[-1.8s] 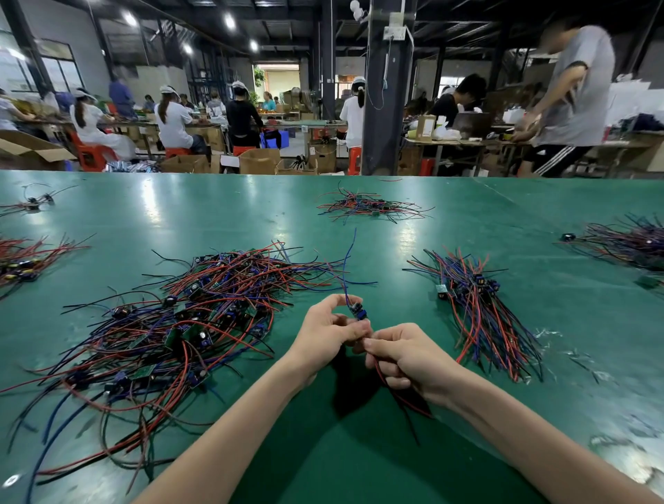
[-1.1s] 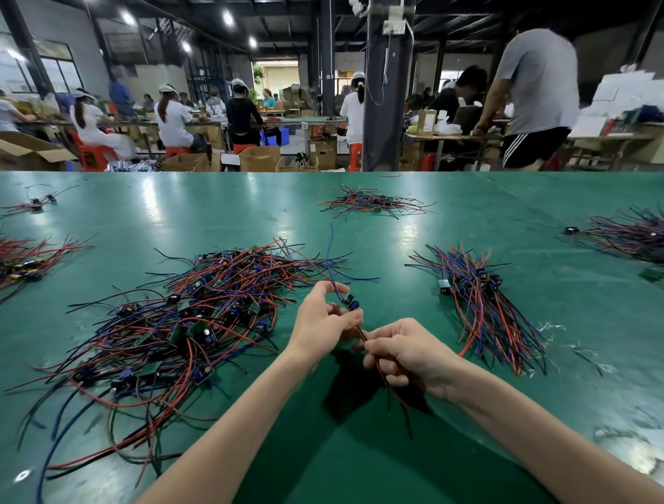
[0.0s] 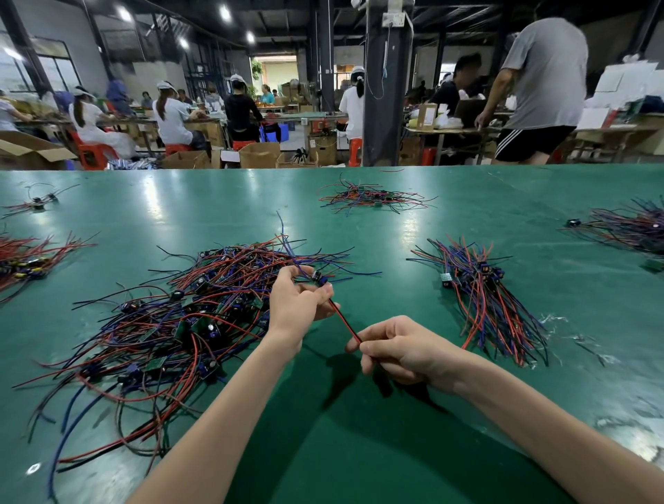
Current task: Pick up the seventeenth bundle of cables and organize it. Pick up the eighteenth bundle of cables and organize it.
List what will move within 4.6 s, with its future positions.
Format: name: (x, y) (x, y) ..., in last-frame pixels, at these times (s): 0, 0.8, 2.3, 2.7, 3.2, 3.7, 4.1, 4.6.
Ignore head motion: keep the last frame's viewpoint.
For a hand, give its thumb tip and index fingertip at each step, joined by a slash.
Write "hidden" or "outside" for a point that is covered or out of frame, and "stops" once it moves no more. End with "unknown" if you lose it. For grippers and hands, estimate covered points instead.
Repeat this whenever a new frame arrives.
small circuit module with wires: (321, 279) (312, 276) (315, 277) (344, 285) (405, 249) (470, 273) hidden hidden
left hand: (329, 289)/(313, 274) (320, 283)/(304, 272) (325, 284)/(314, 272) (357, 294)/(350, 284) (371, 295)/(363, 285) (362, 300)/(365, 296) (364, 307)/(370, 304) (252, 281)/(252, 267)
right hand: (361, 349)/(349, 352) (365, 350)/(348, 353) (389, 353)/(370, 354) (382, 321)/(377, 346) (410, 284)/(411, 284) (479, 297)/(483, 306) (471, 285)/(481, 293) (393, 313)/(399, 317)

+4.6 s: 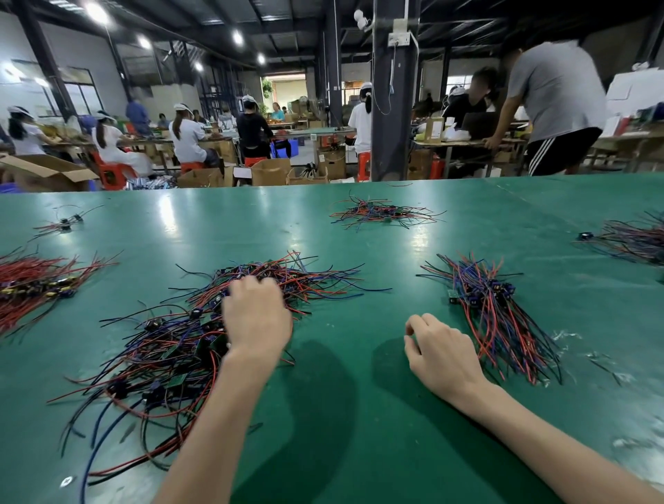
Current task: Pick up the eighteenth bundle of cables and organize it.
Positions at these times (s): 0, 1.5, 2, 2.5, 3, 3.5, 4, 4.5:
small circuit module with wires: hidden (362, 325) (372, 341) (384, 348) (389, 360) (394, 363) stops
left hand: (268, 301)/(267, 286) (368, 314)/(367, 315) (377, 316)/(372, 318) (377, 318)/(373, 321) (385, 321)/(382, 331) (387, 320)/(380, 330) (389, 327)/(375, 340) (358, 304)/(350, 317)
right hand: (405, 331)/(411, 334) (388, 319)/(385, 339) (369, 366)/(375, 368) (375, 342)/(379, 355) (376, 342)/(380, 359) (378, 338)/(379, 357) (378, 343)/(385, 363) (375, 346)/(379, 362)

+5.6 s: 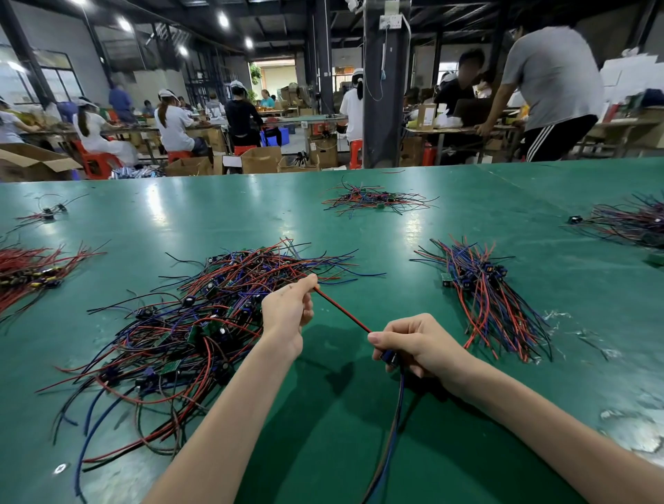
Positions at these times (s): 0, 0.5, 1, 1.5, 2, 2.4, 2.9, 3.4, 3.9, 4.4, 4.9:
small circuit module with wires: (389, 356) (387, 357) (393, 338) (405, 327) (381, 312) (378, 310) (372, 308) (370, 309) (334, 292) (322, 290) (323, 287)
left hand: (318, 277)/(319, 287) (313, 283)/(312, 291) (335, 270)/(338, 286) (399, 325)/(404, 325) (379, 303)/(376, 307) (379, 303)/(375, 305) (388, 319)/(373, 305) (385, 321)/(372, 305) (348, 297)/(332, 289) (337, 295)/(323, 288) (336, 294)/(323, 288)
right hand: (366, 337)/(375, 358) (365, 336)/(374, 357) (377, 311)/(379, 335) (391, 302)/(383, 317) (377, 321)/(377, 325) (382, 319)/(379, 335) (379, 329)/(376, 341) (374, 335)/(380, 346) (363, 344)/(372, 356) (368, 357)/(375, 359) (380, 351)/(386, 353)

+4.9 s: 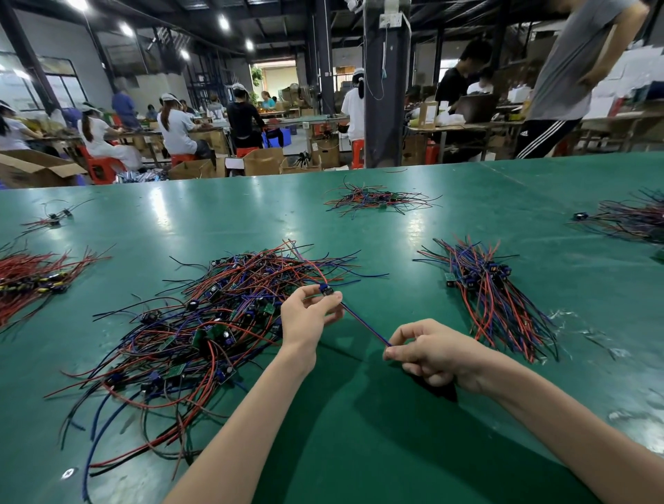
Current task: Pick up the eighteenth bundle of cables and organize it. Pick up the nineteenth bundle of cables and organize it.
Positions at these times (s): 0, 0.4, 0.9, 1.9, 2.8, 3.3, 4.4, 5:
small circuit module with wires: (326, 289) (331, 286) (335, 283) (425, 205) hidden hidden hidden hidden
small circuit module with wires: hidden hidden hidden hidden hidden hidden (226, 266) (371, 297)
left hand: (340, 295)/(326, 290) (345, 295)/(338, 292) (351, 293)/(334, 284) (382, 307)/(380, 295) (364, 311)/(369, 311) (232, 285)/(227, 266) (232, 262)/(219, 264) (375, 307)/(373, 282)
right hand: (384, 353)/(390, 355) (389, 351)/(393, 349) (384, 357)/(381, 356) (434, 229)/(426, 237) (472, 296)/(481, 291) (404, 317)/(412, 317) (405, 314)/(407, 320) (375, 326)/(372, 320)

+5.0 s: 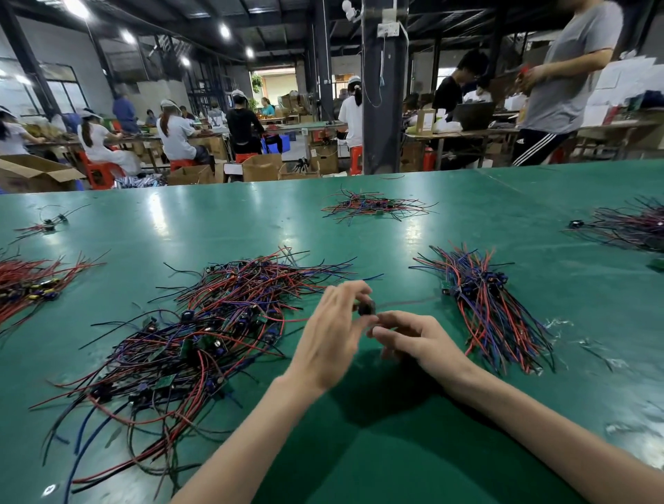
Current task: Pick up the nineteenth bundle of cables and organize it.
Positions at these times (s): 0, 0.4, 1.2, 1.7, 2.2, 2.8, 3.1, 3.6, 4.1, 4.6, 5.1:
small circuit module with wires: (365, 307) (389, 312) (401, 339) (397, 351) (394, 360) (402, 375) (401, 375) (407, 372) (400, 363) (390, 349) (402, 374)
left hand: (369, 317)/(367, 291) (367, 326)/(385, 294) (402, 333)/(400, 339) (401, 335)/(402, 343) (398, 340)/(398, 353) (411, 356)/(408, 367) (412, 354)/(409, 364) (416, 350)/(416, 361) (407, 340)/(408, 353) (405, 328)/(400, 342) (412, 352)/(409, 364)
right hand: (369, 335)/(366, 330) (395, 306)/(382, 311) (390, 323)/(392, 320) (388, 323)/(389, 321) (379, 324)/(388, 323) (410, 294)/(422, 295) (417, 287)/(423, 290) (411, 294)/(421, 303) (422, 277)/(430, 287) (431, 274)/(439, 286) (413, 287)/(430, 297)

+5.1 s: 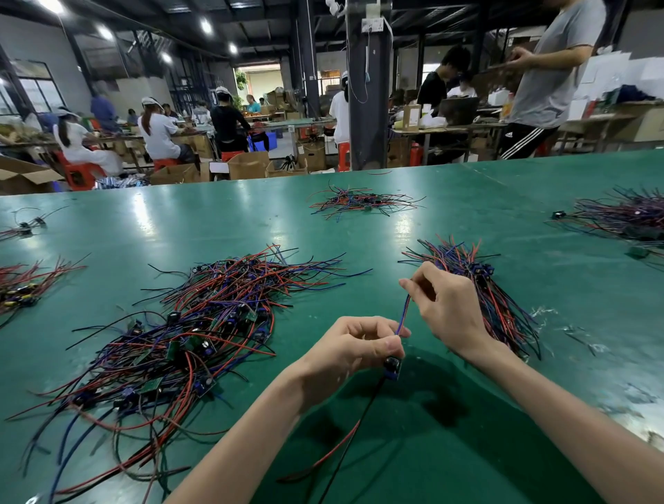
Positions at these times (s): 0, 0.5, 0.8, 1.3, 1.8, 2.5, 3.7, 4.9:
small circuit module with wires: (392, 367) (392, 365) (395, 380) (386, 384) (392, 372) (358, 326) (363, 305) (316, 287)
left hand: (401, 345)/(398, 357) (403, 342)/(399, 352) (406, 355)/(405, 365) (403, 365)/(399, 380) (402, 349)/(402, 363) (359, 301)/(366, 314) (372, 319)/(378, 326) (328, 296)/(331, 302)
right hand: (401, 281)/(419, 291) (392, 292)/(409, 305) (394, 293)/(406, 305) (420, 267)/(434, 279) (426, 254)/(418, 277) (358, 344)/(357, 349) (366, 336)/(363, 342) (362, 358)/(356, 366)

